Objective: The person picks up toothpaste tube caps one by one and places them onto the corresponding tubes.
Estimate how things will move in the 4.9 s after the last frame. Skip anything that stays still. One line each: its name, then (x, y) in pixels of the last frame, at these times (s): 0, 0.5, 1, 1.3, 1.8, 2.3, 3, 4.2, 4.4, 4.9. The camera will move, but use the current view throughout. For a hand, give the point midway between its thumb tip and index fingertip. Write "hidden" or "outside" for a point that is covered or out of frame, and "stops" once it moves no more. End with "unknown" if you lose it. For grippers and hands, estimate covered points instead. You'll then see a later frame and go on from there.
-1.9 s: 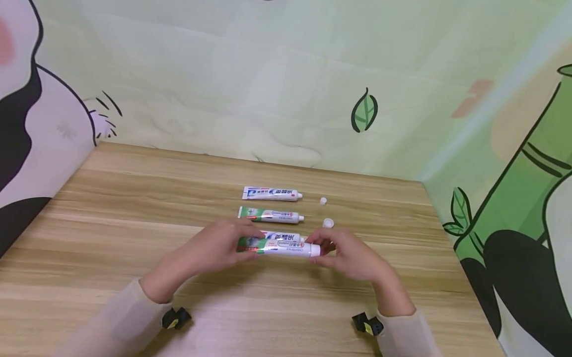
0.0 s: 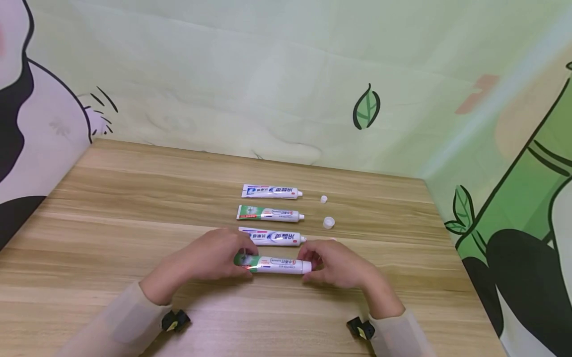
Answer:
left hand: (254, 261) (252, 266) (250, 267) (249, 267) (249, 267) (251, 266) (254, 250) (267, 236) stops
right hand: (297, 264) (295, 267) (293, 269) (293, 269) (293, 269) (293, 268) (295, 254) (319, 236) (324, 235) (326, 237)

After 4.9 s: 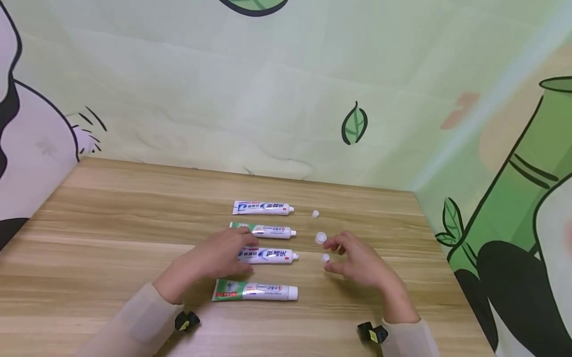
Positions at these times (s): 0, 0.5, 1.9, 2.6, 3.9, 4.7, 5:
large blue and white toothpaste tube: (263, 256) (263, 255) (264, 256) (264, 255) (264, 253) (260, 239) (258, 237)
small white toothpaste cap: (325, 258) (325, 258) (325, 257) (326, 259) (322, 253) (319, 238) (316, 238)
left hand: (256, 251) (254, 251) (254, 251) (255, 251) (255, 249) (248, 237) (246, 235)
right hand: (318, 251) (319, 253) (317, 254) (317, 254) (313, 251) (308, 235) (307, 235)

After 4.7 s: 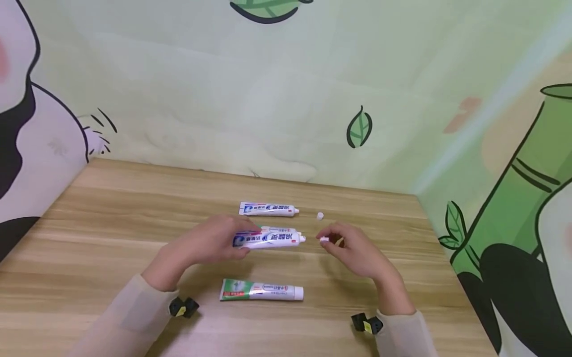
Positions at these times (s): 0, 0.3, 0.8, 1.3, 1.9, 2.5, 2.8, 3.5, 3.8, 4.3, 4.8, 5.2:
small white toothpaste cap: (324, 239) (322, 239) (319, 239) (317, 240) (313, 240) (313, 240) (313, 238) (312, 239) stops
right hand: (313, 236) (313, 235) (310, 236) (310, 237) (307, 238) (307, 237) (307, 236) (306, 237) stops

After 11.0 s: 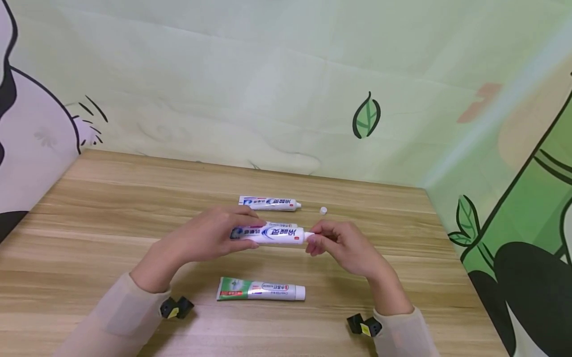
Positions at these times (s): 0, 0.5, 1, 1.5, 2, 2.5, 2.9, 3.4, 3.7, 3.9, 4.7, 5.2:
large blue and white toothpaste tube: (267, 234) (268, 233) (269, 232) (269, 233) (269, 234) (271, 235) (271, 237) (271, 246) (271, 250) (271, 252) (267, 258) (266, 259)
small white toothpaste cap: (309, 235) (308, 235) (310, 234) (309, 234) (310, 236) (312, 237) (311, 239) (310, 248) (310, 252) (310, 255) (305, 260) (303, 261)
left hand: (261, 233) (261, 232) (262, 232) (260, 230) (261, 231) (263, 234) (263, 234) (263, 244) (261, 246) (261, 248) (259, 253) (256, 254)
right hand: (303, 237) (302, 235) (304, 234) (304, 234) (302, 236) (302, 239) (300, 240) (302, 249) (303, 252) (304, 254) (300, 258) (297, 259)

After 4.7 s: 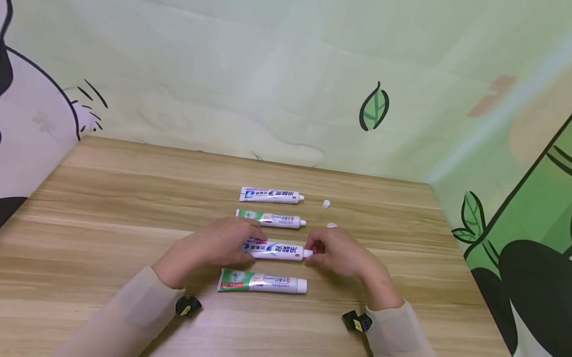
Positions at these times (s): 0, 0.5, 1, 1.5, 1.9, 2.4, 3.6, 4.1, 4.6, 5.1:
left hand: (261, 246) (258, 247) (257, 246) (256, 244) (259, 233) (254, 216) (265, 217) stops
right hand: (302, 252) (299, 252) (299, 252) (300, 251) (302, 245) (310, 231) (320, 225) stops

